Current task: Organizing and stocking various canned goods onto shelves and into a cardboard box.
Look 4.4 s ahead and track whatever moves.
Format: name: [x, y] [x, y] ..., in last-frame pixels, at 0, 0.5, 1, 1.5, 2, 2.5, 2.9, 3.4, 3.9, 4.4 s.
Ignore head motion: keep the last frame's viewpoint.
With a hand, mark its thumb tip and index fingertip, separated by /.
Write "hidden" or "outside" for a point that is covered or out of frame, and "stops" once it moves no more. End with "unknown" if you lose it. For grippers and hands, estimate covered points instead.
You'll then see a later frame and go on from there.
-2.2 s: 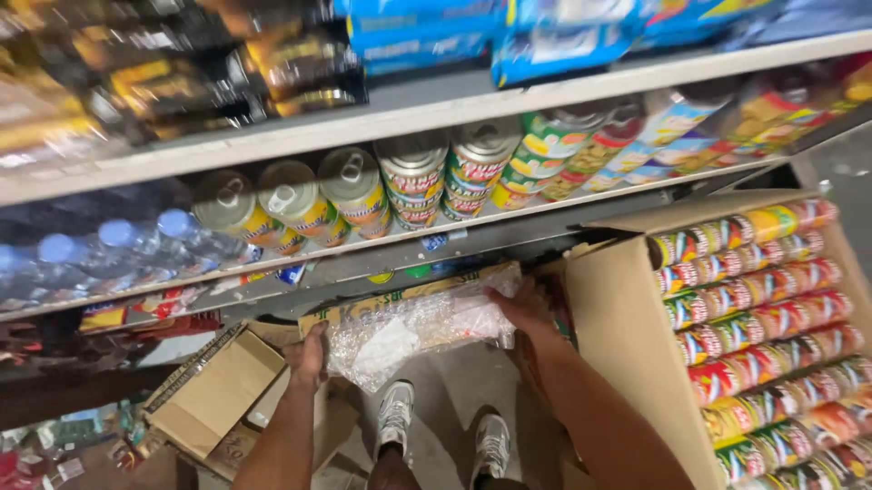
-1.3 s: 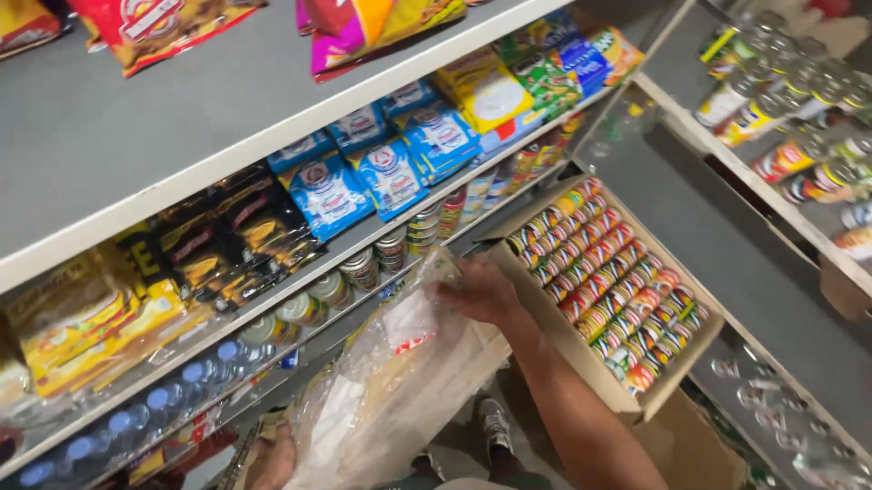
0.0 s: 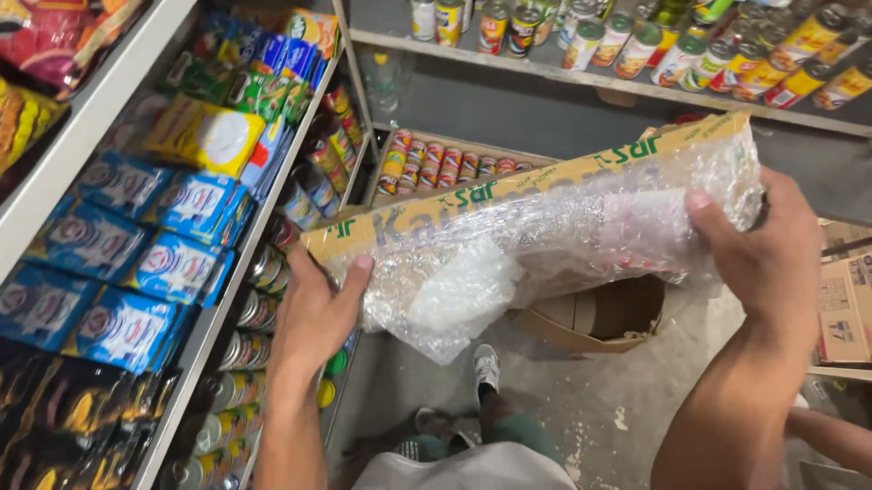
bubble-wrapped JRS cardboard parcel: [534, 231] [527, 179] [518, 185] [516, 152] [495, 124] [494, 106] [497, 120] stops
cardboard box full of cans: [450, 177] [450, 177] [450, 177] [450, 177] [450, 177] [450, 177] [450, 177] [450, 177] [462, 197] [463, 203]
left hand: [364, 262]/[316, 243] [407, 177]/[361, 157] [405, 153]/[377, 166] [411, 140]/[389, 143] [409, 107]/[389, 110] [410, 104]/[394, 99] [439, 144]/[428, 131] [434, 158]/[434, 153] [366, 191]/[354, 183] [372, 196]/[368, 192]
right hand: [696, 203]/[738, 180] [610, 216]/[679, 142] [581, 210]/[611, 161] [567, 189]/[606, 155] [553, 163]/[583, 131] [548, 139]/[579, 115] [547, 152]/[572, 147] [526, 180]/[536, 172] [547, 223]/[558, 222] [541, 225]/[555, 224]

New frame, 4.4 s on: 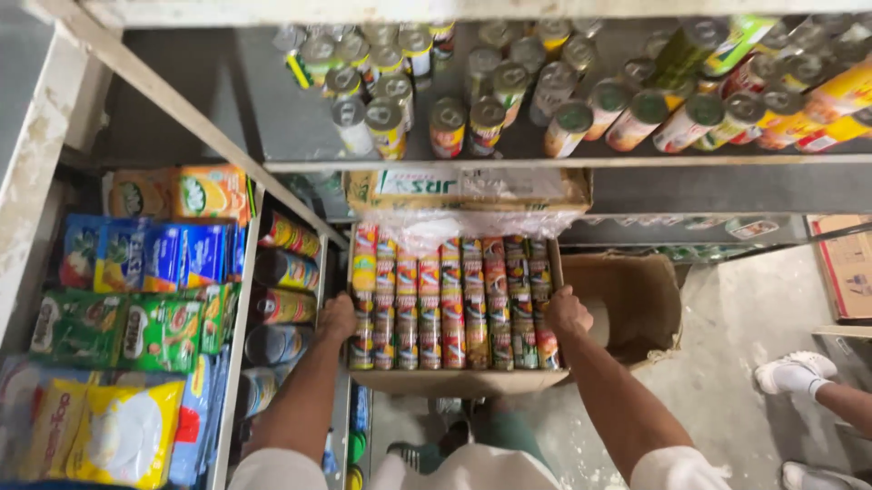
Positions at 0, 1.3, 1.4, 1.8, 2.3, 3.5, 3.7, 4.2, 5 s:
bubble-wrapped JRS cardboard parcel: [467, 199] [467, 199] [467, 199] [467, 199] [467, 199] [467, 199] [467, 199] [467, 199] [481, 210]
cardboard box full of cans: [455, 299] [449, 311] [450, 311] [452, 311] [454, 312] [467, 349] [471, 354] [473, 350] [478, 351]
left hand: [350, 310]/[345, 304] [337, 314]/[336, 316] [335, 322]/[335, 320] [340, 305]/[342, 302] [341, 308]/[342, 311] [358, 377]/[357, 384] [365, 380]/[367, 370] [381, 315]/[373, 305] [433, 232]/[440, 232]
right hand: [549, 305]/[563, 299] [550, 299]/[554, 297] [551, 298]/[554, 296] [549, 297]/[557, 292] [551, 301]/[559, 297] [572, 342]/[574, 335] [567, 339]/[574, 331] [546, 286]/[555, 286] [514, 226]/[509, 226]

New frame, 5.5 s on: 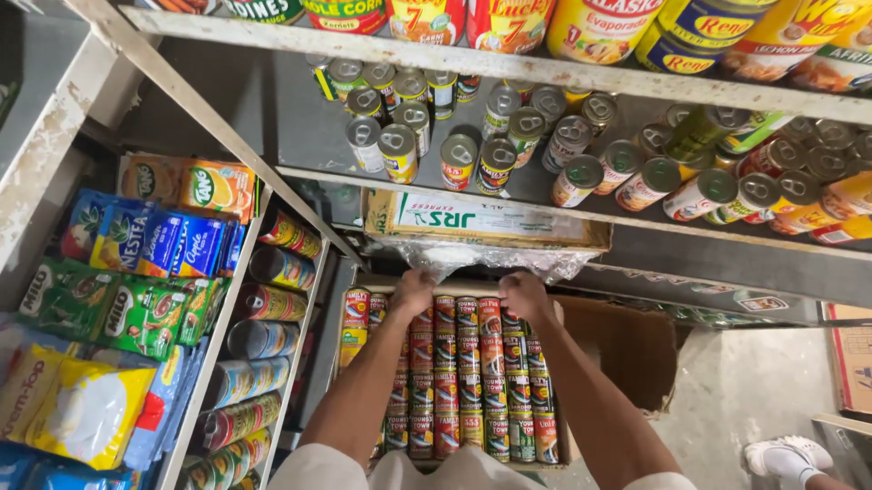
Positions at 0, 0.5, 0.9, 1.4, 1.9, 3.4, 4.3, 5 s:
left hand: [430, 279]/[434, 270] [465, 376]/[464, 368] [406, 329]/[403, 328] [336, 357]/[332, 349] [343, 362]/[335, 357] [367, 363]/[327, 354] [371, 424]/[322, 376] [334, 390]/[316, 376]
right hand: [504, 281]/[500, 284] [472, 315]/[462, 286] [493, 323]/[505, 292] [545, 377]/[559, 347] [560, 368]/[564, 367] [554, 362]/[561, 364] stops

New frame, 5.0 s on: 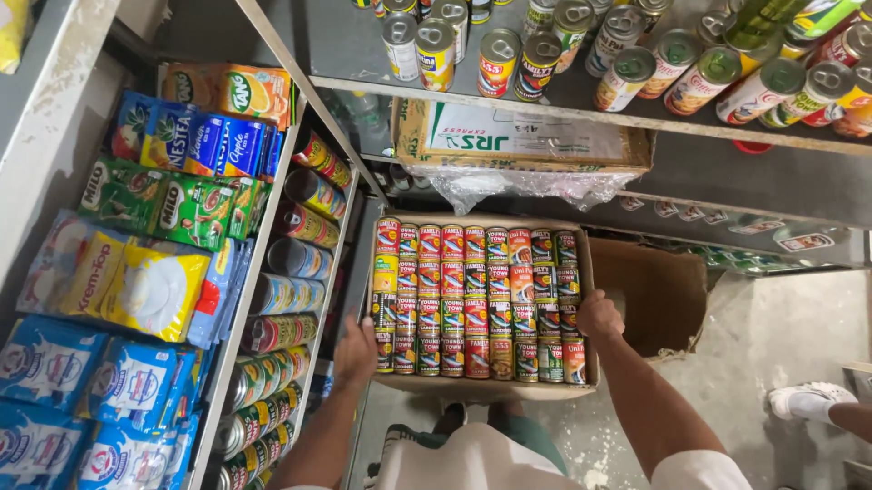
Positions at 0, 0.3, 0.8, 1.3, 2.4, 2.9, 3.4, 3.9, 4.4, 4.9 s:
cardboard box full of cans: [480, 302] [476, 305] [477, 309] [477, 307] [474, 318] [481, 325] [482, 316] stops
left hand: [371, 323]/[353, 312] [369, 309]/[360, 299] [373, 302]/[357, 294] [367, 302]/[361, 304] [365, 311]/[363, 313] [363, 365]/[367, 336] [376, 344]/[376, 339] [376, 337]/[366, 326] [521, 399]/[515, 385] [448, 409]/[477, 397]
right hand: [590, 299]/[595, 304] [590, 299]/[595, 304] [591, 300]/[595, 304] [579, 310]/[582, 306] [582, 319]/[584, 323] [604, 340]/[597, 321] [587, 309]/[593, 313] [556, 253]/[564, 251] [478, 252]/[483, 229] [461, 232]/[470, 233]

